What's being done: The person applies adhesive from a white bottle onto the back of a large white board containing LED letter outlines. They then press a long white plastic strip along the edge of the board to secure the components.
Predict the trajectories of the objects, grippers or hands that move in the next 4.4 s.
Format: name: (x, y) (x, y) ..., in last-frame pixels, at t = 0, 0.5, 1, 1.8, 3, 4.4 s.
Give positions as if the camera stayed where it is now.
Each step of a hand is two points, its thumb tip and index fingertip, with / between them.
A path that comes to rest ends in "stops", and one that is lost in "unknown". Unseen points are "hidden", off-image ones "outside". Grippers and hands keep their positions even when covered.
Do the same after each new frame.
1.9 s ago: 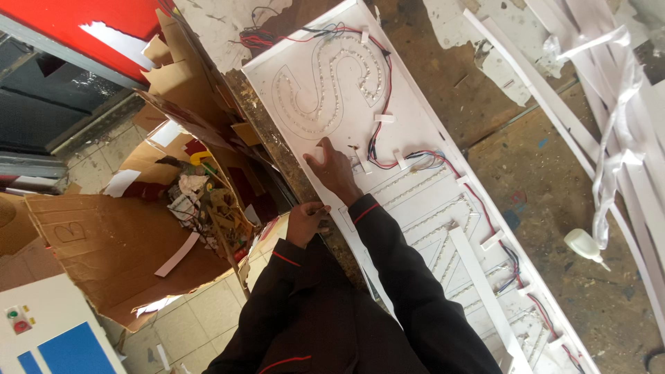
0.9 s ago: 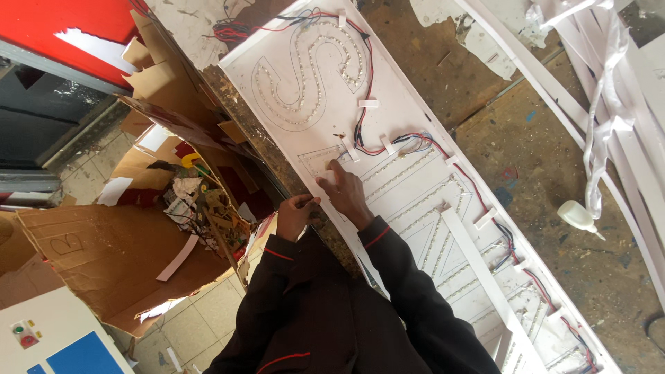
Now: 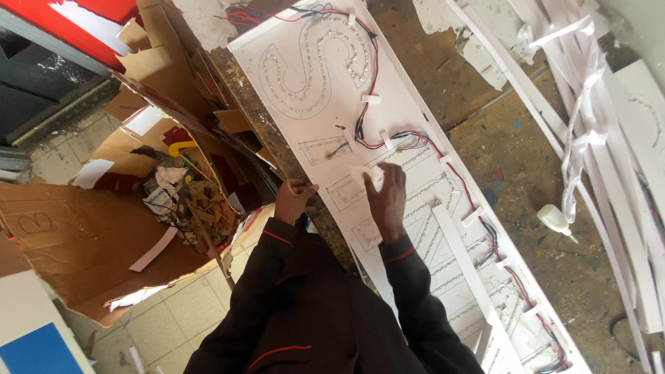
flexible white plastic edging strip: (344, 233) (341, 228) (342, 226) (342, 224) (339, 222) (336, 216)
left hand: (318, 183)/(303, 182) (319, 182)/(308, 178) (319, 179)/(312, 175) (317, 180)/(310, 176) (315, 180)/(304, 179) (336, 205)/(334, 207)
right hand: (365, 172)/(377, 166) (342, 234)/(345, 231) (340, 232)/(343, 230) (341, 232)/(347, 234) (338, 227)/(348, 226) (340, 229)/(346, 233)

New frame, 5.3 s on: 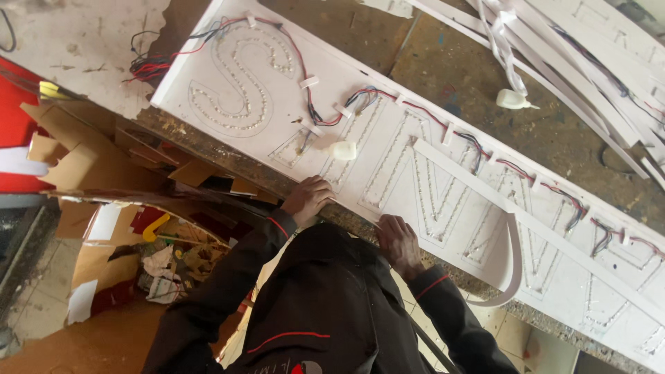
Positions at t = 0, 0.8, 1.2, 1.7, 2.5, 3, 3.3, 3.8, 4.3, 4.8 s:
flexible white plastic edging strip: (357, 212) (379, 222) (378, 227) (377, 226) (384, 227) (395, 232) (394, 231) (397, 234) (404, 238) (413, 240)
long flat white plastic strip: (566, 247) (566, 247) (566, 247) (566, 247) (566, 247) (608, 246) (558, 216) stops
left hand: (337, 201)/(331, 199) (368, 216)/(365, 220) (368, 220)/(364, 219) (373, 218)/(368, 218) (427, 255)/(423, 253) (434, 253)/(429, 250) (433, 255)/(426, 253) (473, 276)/(465, 270) (497, 274)/(503, 258) (499, 276)/(502, 263)
right hand: (374, 228)/(378, 228) (402, 242)/(404, 243) (426, 269)/(436, 266) (439, 272)/(442, 270) (433, 262)/(433, 258) (502, 235)/(537, 234) (494, 239)/(519, 228) (516, 237)/(537, 238) (550, 241)/(563, 243) (524, 268)/(524, 257)

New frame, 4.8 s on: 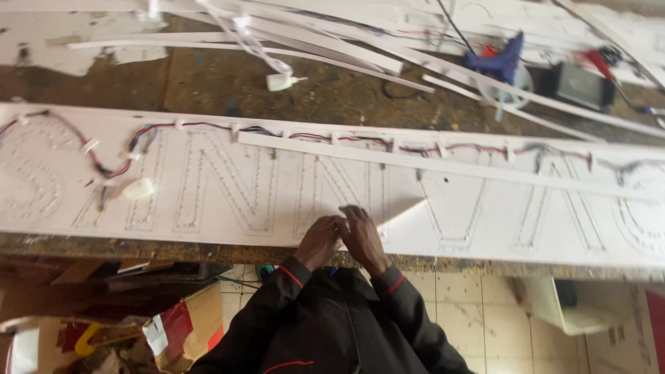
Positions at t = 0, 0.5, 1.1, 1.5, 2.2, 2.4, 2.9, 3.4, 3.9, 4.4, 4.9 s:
small white glue bottle: (137, 189) (137, 189) (137, 189) (137, 189) (137, 189) (137, 189) (137, 189) (144, 190) (193, 204) (177, 220) (198, 219)
flexible white plastic edging strip: (223, 243) (216, 240) (199, 239) (204, 240) (188, 241) (188, 241) (189, 242) (205, 241) (213, 241) stops
left hand: (346, 238)/(347, 225) (310, 230)/(304, 220) (246, 237)/(240, 235) (229, 241)/(224, 241) (181, 234)/(182, 233) (169, 240)/(177, 246) (181, 236)/(184, 253) (180, 240)/(183, 243) (193, 237)/(186, 247) (187, 238)/(196, 241) (190, 242)/(198, 245)
right hand: (336, 221)/(337, 212) (308, 249)/(310, 239) (257, 248)/(260, 245) (228, 247)/(234, 244) (205, 244)/(214, 245) (205, 243)/(214, 246) (191, 245)/(201, 244) (139, 206)/(124, 187) (174, 209)/(186, 200) (160, 226)/(174, 217) (180, 225)/(195, 219)

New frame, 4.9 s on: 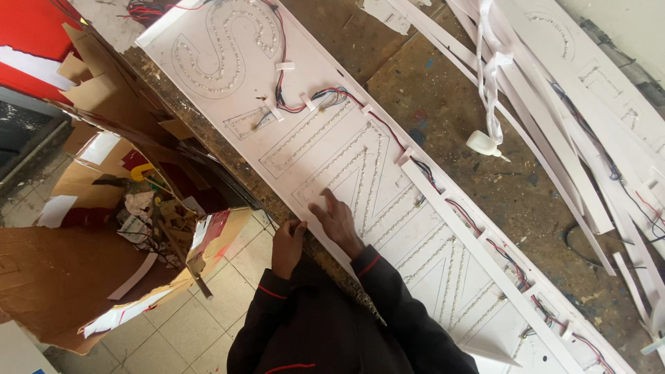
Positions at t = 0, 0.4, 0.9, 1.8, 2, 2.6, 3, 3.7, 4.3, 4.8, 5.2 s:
small white glue bottle: (320, 204) (337, 222) (363, 235) (371, 218) stops
flexible white plastic edging strip: (314, 233) (313, 232) (313, 232) (312, 229) (313, 231) (310, 227) (305, 215) (302, 217) stops
left hand: (302, 220)/(301, 220) (302, 220)/(301, 221) (303, 221)/(299, 221) (305, 221)/(300, 219) (303, 220)/(299, 218) (317, 234)/(309, 223) (329, 239)/(328, 236) (335, 247)/(330, 246) (340, 251)/(336, 253) (344, 263)/(342, 265) (344, 260)/(344, 261)
right hand: (308, 205)/(318, 203) (324, 225)/(335, 221) (355, 234)/(359, 240) (329, 257)/(336, 259) (330, 258)/(335, 257) (333, 255)/(334, 258) (337, 255)/(336, 257) (333, 260)/(342, 267) (348, 271)/(352, 275) (347, 275)/(352, 284) (350, 277)/(353, 283)

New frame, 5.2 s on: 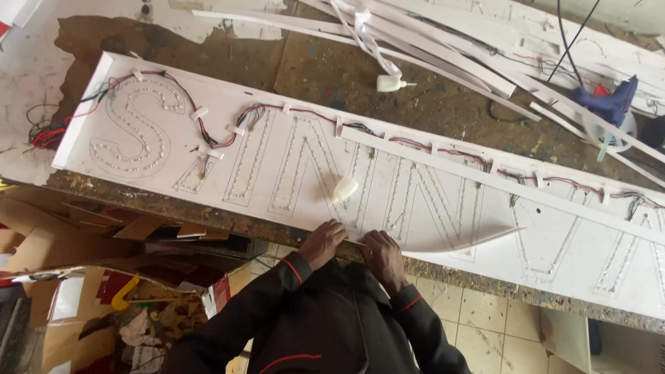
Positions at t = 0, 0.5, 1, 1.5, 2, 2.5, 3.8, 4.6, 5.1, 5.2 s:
small white glue bottle: (344, 189) (344, 189) (344, 189) (344, 189) (346, 208) (352, 218) (404, 229) (398, 194) stops
flexible white plastic edging strip: (287, 223) (289, 221) (297, 224) (301, 226) (301, 226) (300, 226) (304, 227) stops
left hand: (345, 237)/(346, 237) (346, 233)/(352, 221) (354, 231)/(333, 232) (348, 237)/(339, 238) (344, 233)/(341, 237) (343, 234)/(338, 236) (346, 237)/(336, 239) (352, 238)/(333, 244) (356, 237)/(339, 239) (355, 238)/(339, 240)
right hand: (358, 243)/(363, 247) (355, 244)/(361, 245) (353, 243)/(361, 242) (358, 240)/(357, 237) (345, 214)/(341, 199) (343, 222)/(351, 218) (396, 236)/(403, 232) (393, 200)/(396, 192) (397, 255)/(402, 249) (400, 253)/(405, 250)

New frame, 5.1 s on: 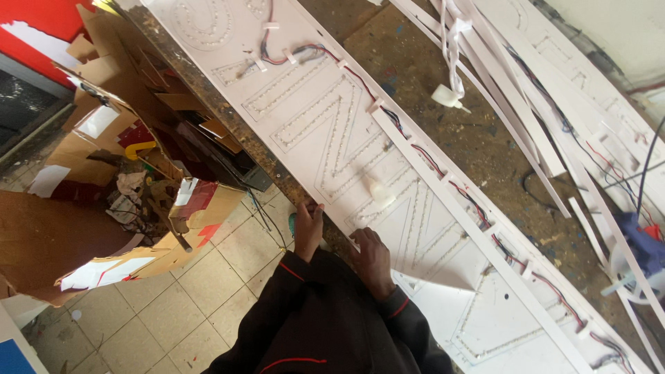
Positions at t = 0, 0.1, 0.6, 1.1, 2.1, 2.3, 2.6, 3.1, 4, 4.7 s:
left hand: (322, 204)/(310, 200) (321, 205)/(310, 200) (344, 228)/(337, 225) (344, 235)/(348, 236) (347, 239)/(349, 238) (349, 237)/(351, 236) (350, 236)/(348, 237) (341, 225)/(352, 222) (362, 214)/(360, 210) (345, 217)/(345, 216)
right hand: (345, 242)/(353, 241) (349, 243)/(356, 245) (348, 244)/(354, 245) (348, 241)/(355, 244) (381, 270)/(384, 269) (379, 271)/(381, 272) (375, 275)/(376, 277) (355, 248)/(360, 246) (354, 253)/(358, 254) (351, 254)/(355, 254)

